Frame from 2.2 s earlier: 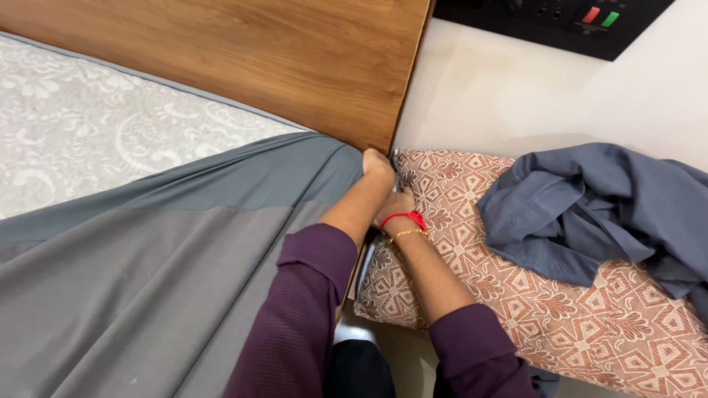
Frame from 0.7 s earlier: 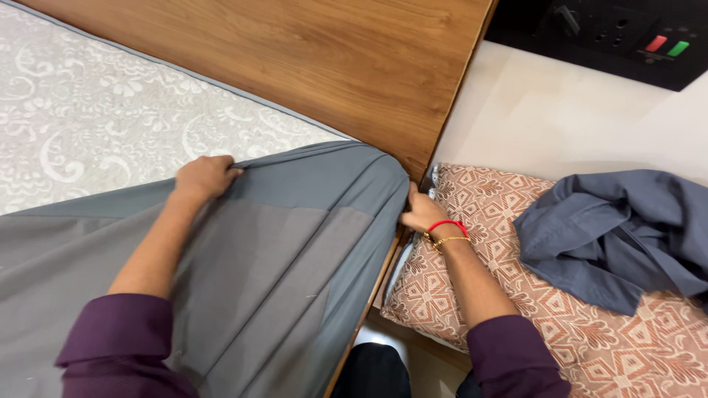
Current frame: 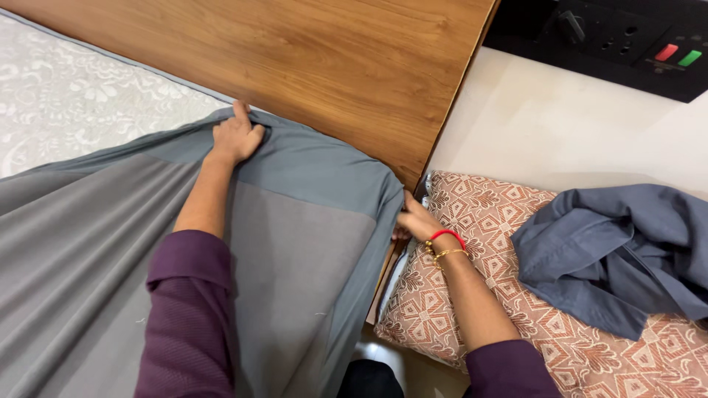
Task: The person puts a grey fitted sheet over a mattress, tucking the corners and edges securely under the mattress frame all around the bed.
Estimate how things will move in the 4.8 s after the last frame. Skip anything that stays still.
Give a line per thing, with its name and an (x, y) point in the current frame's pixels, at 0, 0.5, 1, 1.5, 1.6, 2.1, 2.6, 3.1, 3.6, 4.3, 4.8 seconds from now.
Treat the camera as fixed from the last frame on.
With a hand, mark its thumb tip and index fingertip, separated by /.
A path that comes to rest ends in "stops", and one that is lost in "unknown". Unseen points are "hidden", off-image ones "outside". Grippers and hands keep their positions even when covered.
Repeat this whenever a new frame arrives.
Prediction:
grey fitted sheet: (144, 260) (115, 271) (87, 288) (83, 287) (101, 277) (125, 254) (120, 262) (124, 269) (154, 271) stops
left hand: (259, 125)/(244, 108) (262, 154)/(254, 124) (263, 188)/(266, 161) (247, 151)/(252, 141) (248, 136)/(252, 128) (258, 130)/(261, 126) (273, 140)/(278, 138) (322, 165)/(283, 155) (324, 152)/(280, 136) (326, 155)/(275, 132) (322, 155)/(274, 134)
right hand: (398, 217)/(400, 192) (395, 193)/(399, 195) (404, 188)/(412, 186) (385, 190)/(401, 188) (383, 184)/(399, 185) (392, 177)/(408, 182) (384, 188)/(394, 193) (397, 181)/(404, 186) (396, 210)/(395, 207) (407, 204)/(405, 200) (391, 194)/(396, 207)

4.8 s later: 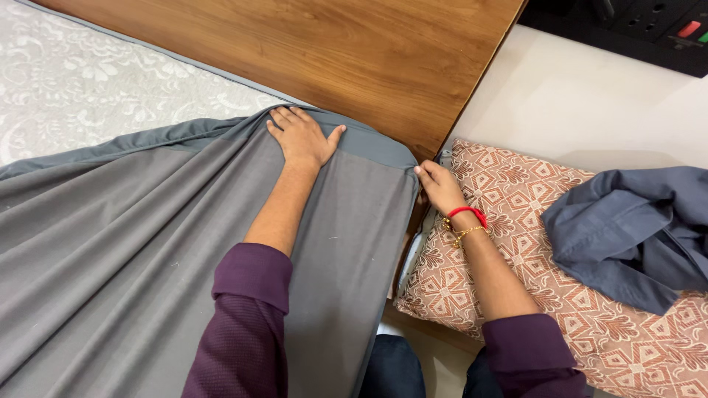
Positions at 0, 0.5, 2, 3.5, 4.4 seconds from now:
right hand: (415, 168)/(418, 180) (422, 159)/(429, 166) (431, 178)/(428, 174) (422, 171)/(421, 178) (412, 177)/(418, 178)

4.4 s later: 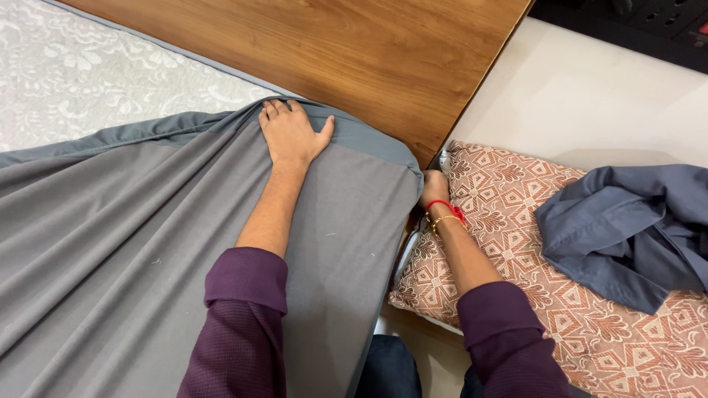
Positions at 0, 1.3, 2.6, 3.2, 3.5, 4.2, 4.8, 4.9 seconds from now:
grey fitted sheet: (188, 249) (186, 254) (186, 252) (182, 264) (147, 300) outside outside outside
left hand: (331, 119)/(286, 99) (328, 120)/(285, 102) (328, 123)/(288, 107) (329, 129)/(289, 107) (321, 168)/(293, 132) (278, 362)/(243, 310) (292, 360)/(267, 308) (294, 362)/(266, 312)
right hand: (410, 180)/(417, 181) (416, 156)/(416, 169) (401, 216)/(396, 207) (373, 183)/(389, 158) (375, 186)/(387, 160) (364, 200)/(381, 170) (291, 237)/(276, 201) (293, 231)/(276, 195)

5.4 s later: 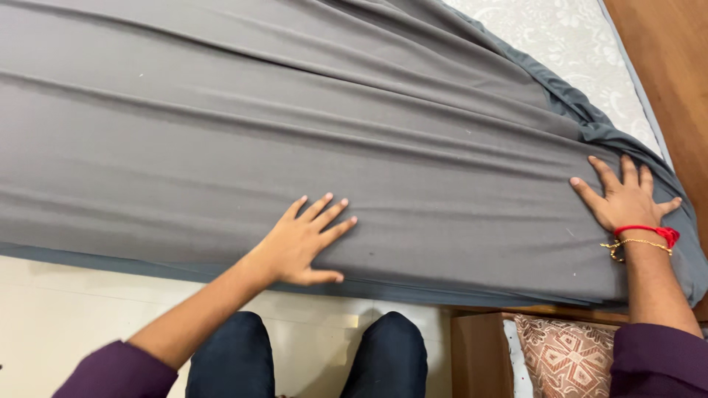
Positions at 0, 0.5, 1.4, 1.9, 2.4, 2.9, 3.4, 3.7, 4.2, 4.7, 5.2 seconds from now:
grey fitted sheet: (299, 144) (267, 149) (260, 148) (269, 142) (273, 133) (285, 129) (312, 127) (313, 126) (329, 133) (324, 130) (291, 148)
left hand: (341, 278)/(353, 219) (317, 278)/(338, 228) (293, 301)/(299, 286) (310, 295)/(312, 272) (320, 302)/(332, 275) (349, 302)/(353, 297) (402, 297)/(416, 290) (408, 309)/(421, 306) (435, 310)/(456, 303) (449, 309)/(467, 304) (442, 312)/(453, 310)
right hand: (571, 183)/(594, 158) (524, 200)/(531, 193) (373, 302)/(363, 290) (358, 307)/(371, 280) (350, 308)/(365, 279) (404, 310)/(412, 287) (439, 315)/(447, 289) (443, 307)/(447, 290) (484, 316)/(501, 292) (486, 313)/(513, 296) (468, 312)/(489, 298)

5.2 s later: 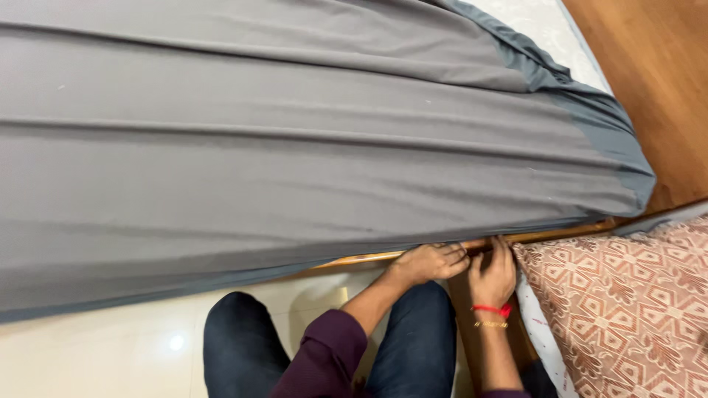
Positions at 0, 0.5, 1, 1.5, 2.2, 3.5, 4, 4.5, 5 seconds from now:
grey fitted sheet: (271, 138) (266, 140) (234, 146) (206, 153) (132, 159) (69, 160) (36, 173) (64, 174) (76, 168)
left hand: (454, 261)/(463, 256) (322, 284)/(314, 259) (315, 292)/(316, 270) (246, 295)/(232, 274) (181, 316)/(162, 289) (112, 302)/(99, 288) (46, 337)/(18, 318) (68, 322)/(50, 302) (70, 312)/(51, 297)
right hand: (476, 255)/(491, 237) (344, 277)/(347, 253) (339, 285)/(344, 263) (263, 302)/(258, 270) (186, 322)/(183, 282) (137, 322)/(133, 280) (70, 350)/(54, 310) (86, 354)/(70, 307) (105, 332)/(88, 293)

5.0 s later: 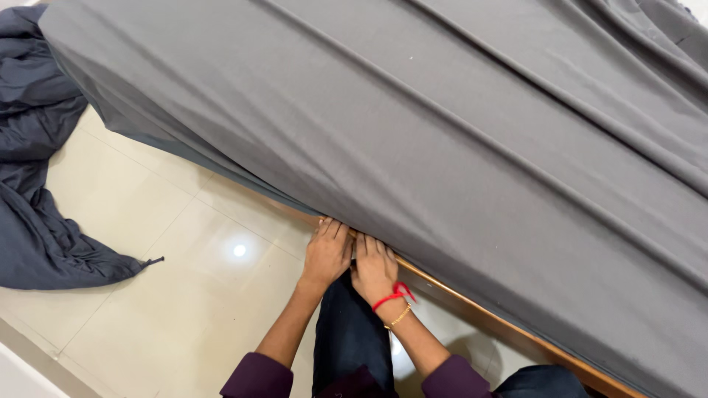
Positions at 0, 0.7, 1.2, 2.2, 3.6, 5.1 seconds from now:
grey fitted sheet: (426, 138) (444, 139) (433, 130) (533, 152) (489, 115) (569, 202)
left hand: (351, 241)/(347, 222) (392, 218)/(386, 185) (430, 179)/(426, 142) (533, 181)/(528, 135) (541, 175)/(539, 132) (402, 243)/(393, 235)
right hand: (351, 269)/(360, 232) (480, 261)/(498, 230) (553, 217)/(576, 187) outside (632, 130)/(644, 118) unknown

